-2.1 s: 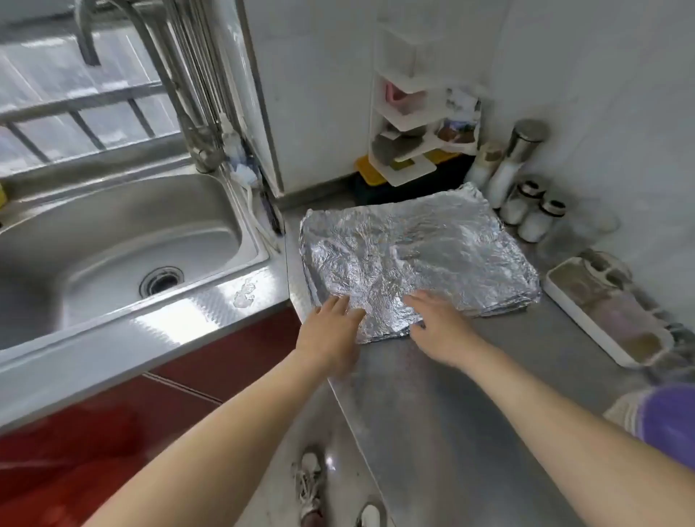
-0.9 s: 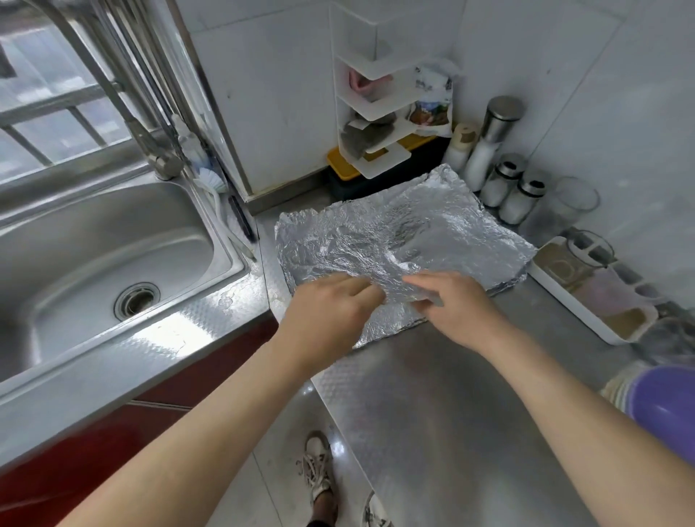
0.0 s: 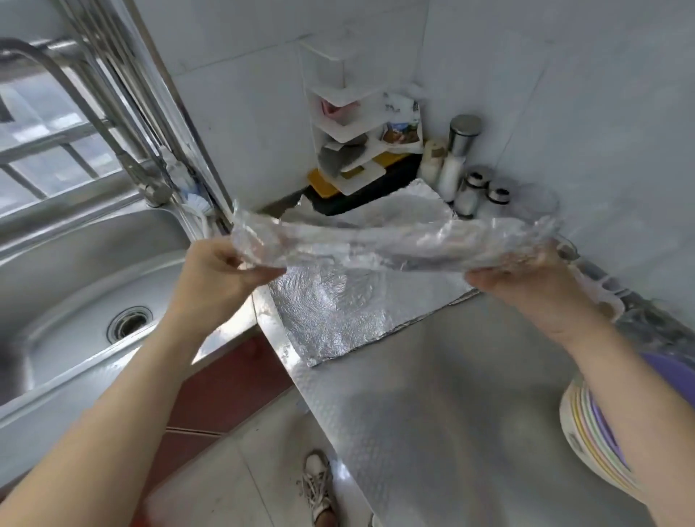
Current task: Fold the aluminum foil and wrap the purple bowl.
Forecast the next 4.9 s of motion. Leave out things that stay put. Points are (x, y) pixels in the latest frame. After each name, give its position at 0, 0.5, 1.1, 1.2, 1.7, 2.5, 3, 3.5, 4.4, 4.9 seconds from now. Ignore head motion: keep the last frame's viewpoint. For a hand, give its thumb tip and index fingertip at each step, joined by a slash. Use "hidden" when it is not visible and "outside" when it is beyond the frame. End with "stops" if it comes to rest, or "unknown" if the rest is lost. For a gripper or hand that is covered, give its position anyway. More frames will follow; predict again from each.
aluminum foil sheet: (391, 239) (352, 308) (349, 295) (347, 292) (346, 293) (358, 287) (362, 288) (358, 280) (353, 268) (348, 269)
left hand: (290, 267)/(288, 242) (283, 388)/(303, 362) (294, 353)/(289, 369) (294, 350)/(285, 376) (292, 346)/(276, 378) (299, 351)/(308, 344) (330, 336)/(330, 318) (356, 338)/(339, 302) (379, 315)/(363, 281) (382, 324)/(366, 288)
right hand: (462, 267)/(466, 251) (455, 344)/(412, 336) (426, 338)/(449, 356) (423, 330)/(448, 351) (426, 324)/(438, 335) (333, 377)/(337, 334) (360, 368)/(370, 326) (387, 346)/(396, 307) (372, 301)/(372, 276) (379, 306)/(391, 276)

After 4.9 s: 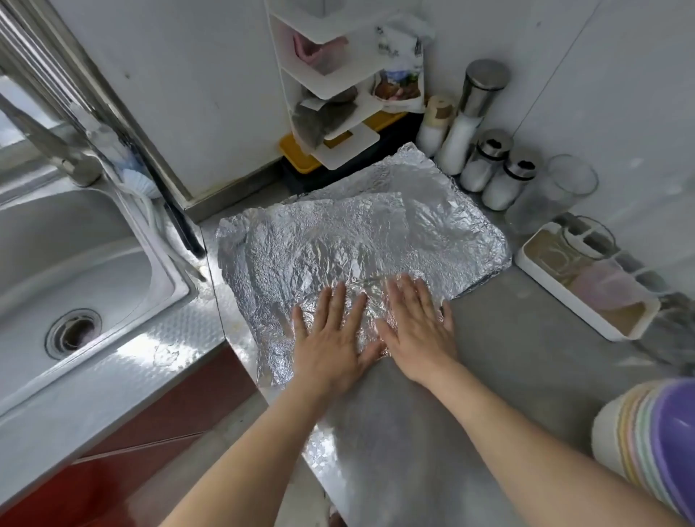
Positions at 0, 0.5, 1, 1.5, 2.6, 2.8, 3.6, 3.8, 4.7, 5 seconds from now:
aluminum foil sheet: (339, 269) (349, 286) (349, 286) (349, 286) (349, 286) (349, 286) (404, 250) (402, 246) outside (507, 266)
purple bowl: (675, 440) (675, 440) outside (641, 386) (481, 408) (479, 393) (474, 373) (497, 411) (485, 381) (470, 438)
left hand: (383, 336)/(362, 290) (581, 414)/(567, 401) (672, 449)/(642, 438) (534, 415)/(539, 414) (420, 417)/(416, 402) (397, 401)/(405, 395) (363, 295)/(362, 293) (382, 283)/(389, 269) (439, 410)/(433, 416) (426, 411)/(442, 432)
right hand: (379, 313)/(392, 274) (587, 360)/(569, 322) outside/(687, 385) outside (551, 424)/(576, 362) (549, 416)/(541, 365) (531, 355)/(539, 329) (482, 288)/(473, 305) outside (531, 398)/(520, 323)

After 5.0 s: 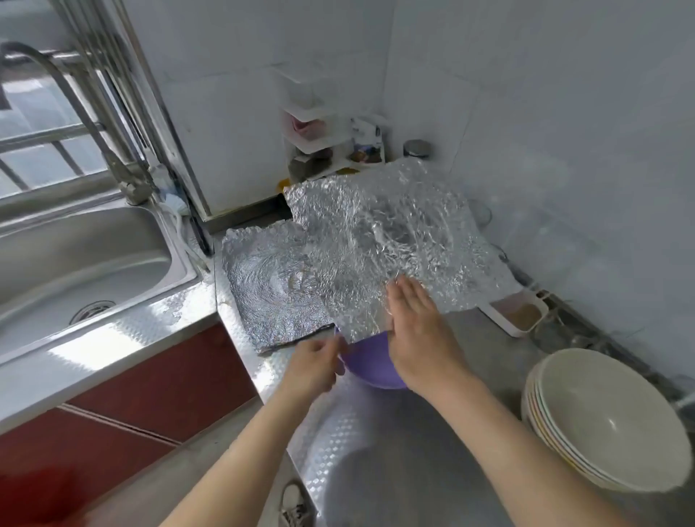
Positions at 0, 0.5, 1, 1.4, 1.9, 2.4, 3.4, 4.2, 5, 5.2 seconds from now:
aluminum foil sheet: (393, 241) (379, 315) (378, 334) (385, 334) (386, 343) (377, 334) (375, 326) (359, 340) (367, 347) (366, 346)
purple bowl: (374, 363) (398, 379) hidden hidden hidden hidden hidden hidden hidden hidden
left hand: (342, 336)/(353, 353) (329, 361)/(302, 326) (317, 375)/(288, 324) (397, 376)/(391, 336) (354, 348)/(333, 314) (316, 336)/(300, 350) (411, 393)/(403, 349) (382, 411)/(382, 378) (362, 413)/(363, 400) (356, 414)/(362, 399)
right hand: (395, 310)/(396, 272) (456, 340)/(486, 314) (457, 389)/(461, 366) (465, 357)/(465, 368) (451, 343)/(465, 345) (444, 343)/(449, 341) (425, 338)/(431, 307) (406, 360)/(413, 328) (393, 407)/(392, 405) (390, 406)/(389, 404)

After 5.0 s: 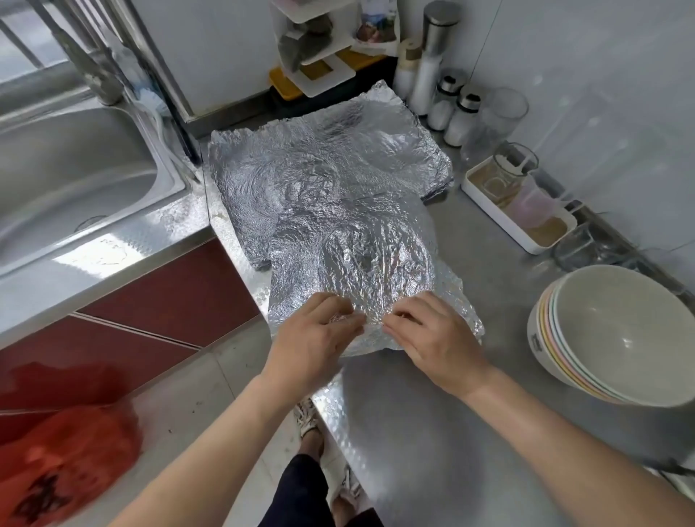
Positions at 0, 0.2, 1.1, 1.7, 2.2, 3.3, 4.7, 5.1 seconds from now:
aluminum foil sheet: (367, 261) (366, 260) (367, 260) (374, 273) (368, 274) (366, 276) stops
left hand: (359, 327)/(361, 314) (354, 327)/(361, 313) (369, 326)/(365, 327) (375, 337)/(377, 327) (398, 334)/(399, 314) (385, 328)/(378, 331) (412, 318)/(399, 316) (399, 317)/(388, 329)
right hand: (392, 322)/(391, 320) (389, 320)/(388, 319) (420, 308)/(409, 319) (393, 336)/(393, 330) (434, 316)/(421, 308) (423, 312)/(419, 318) (444, 305)/(457, 305) (442, 312)/(454, 295)

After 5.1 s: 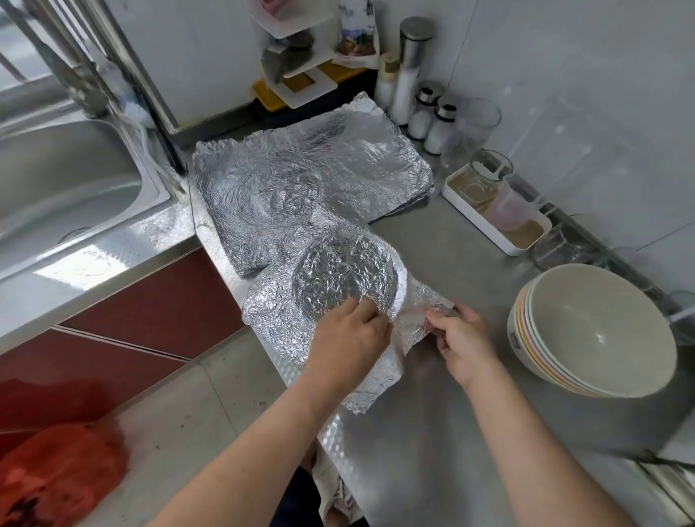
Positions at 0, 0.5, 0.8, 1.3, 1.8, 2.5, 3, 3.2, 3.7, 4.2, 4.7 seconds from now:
aluminum foil sheet: (344, 279) (345, 285) (344, 281) (346, 279) (347, 277) (349, 289) (360, 280) (362, 280) (356, 282) (362, 279) (348, 279)
left hand: (382, 319)/(372, 332) (362, 335)/(354, 328) (361, 333)/(354, 332) (382, 329)/(380, 309) (368, 328)/(367, 302) (387, 343)/(380, 328) (361, 345)/(377, 320) (371, 340)/(372, 322) (382, 334)/(380, 328) (378, 332)/(366, 337) (386, 335)/(381, 314)
right hand: (425, 314)/(437, 297) (407, 324)/(385, 314) (399, 332)/(384, 326) (426, 286)/(417, 270) (410, 292)/(408, 309) (410, 291)/(413, 299) (406, 308)/(412, 307) (407, 307)/(407, 298) (393, 327)/(390, 332) (408, 337)/(394, 331) (411, 328)/(394, 315)

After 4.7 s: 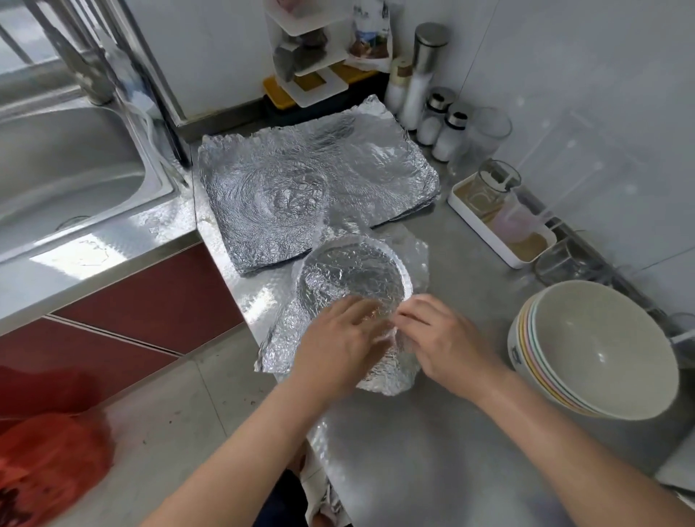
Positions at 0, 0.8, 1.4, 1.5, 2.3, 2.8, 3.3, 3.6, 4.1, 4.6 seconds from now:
aluminum foil sheet: (351, 283) (351, 287) (356, 288) (356, 289) (350, 286) (351, 288) (352, 298) (353, 299) (350, 297) (348, 305)
left hand: (387, 342)/(383, 320) (377, 336)/(372, 342) (374, 341)/(362, 301) (374, 341)/(364, 304) (407, 338)/(394, 333) (365, 349)/(361, 330) (384, 358)/(372, 353) (385, 355)/(370, 358) (381, 351)/(361, 355) (383, 351)/(371, 367)
right hand: (412, 336)/(396, 322) (410, 326)/(400, 325) (422, 338)/(395, 327) (420, 339)/(396, 327) (432, 314)/(404, 297) (391, 350)/(389, 339) (415, 341)/(399, 335) (407, 341)/(403, 347) (400, 340)/(392, 341) (401, 331)/(397, 339)

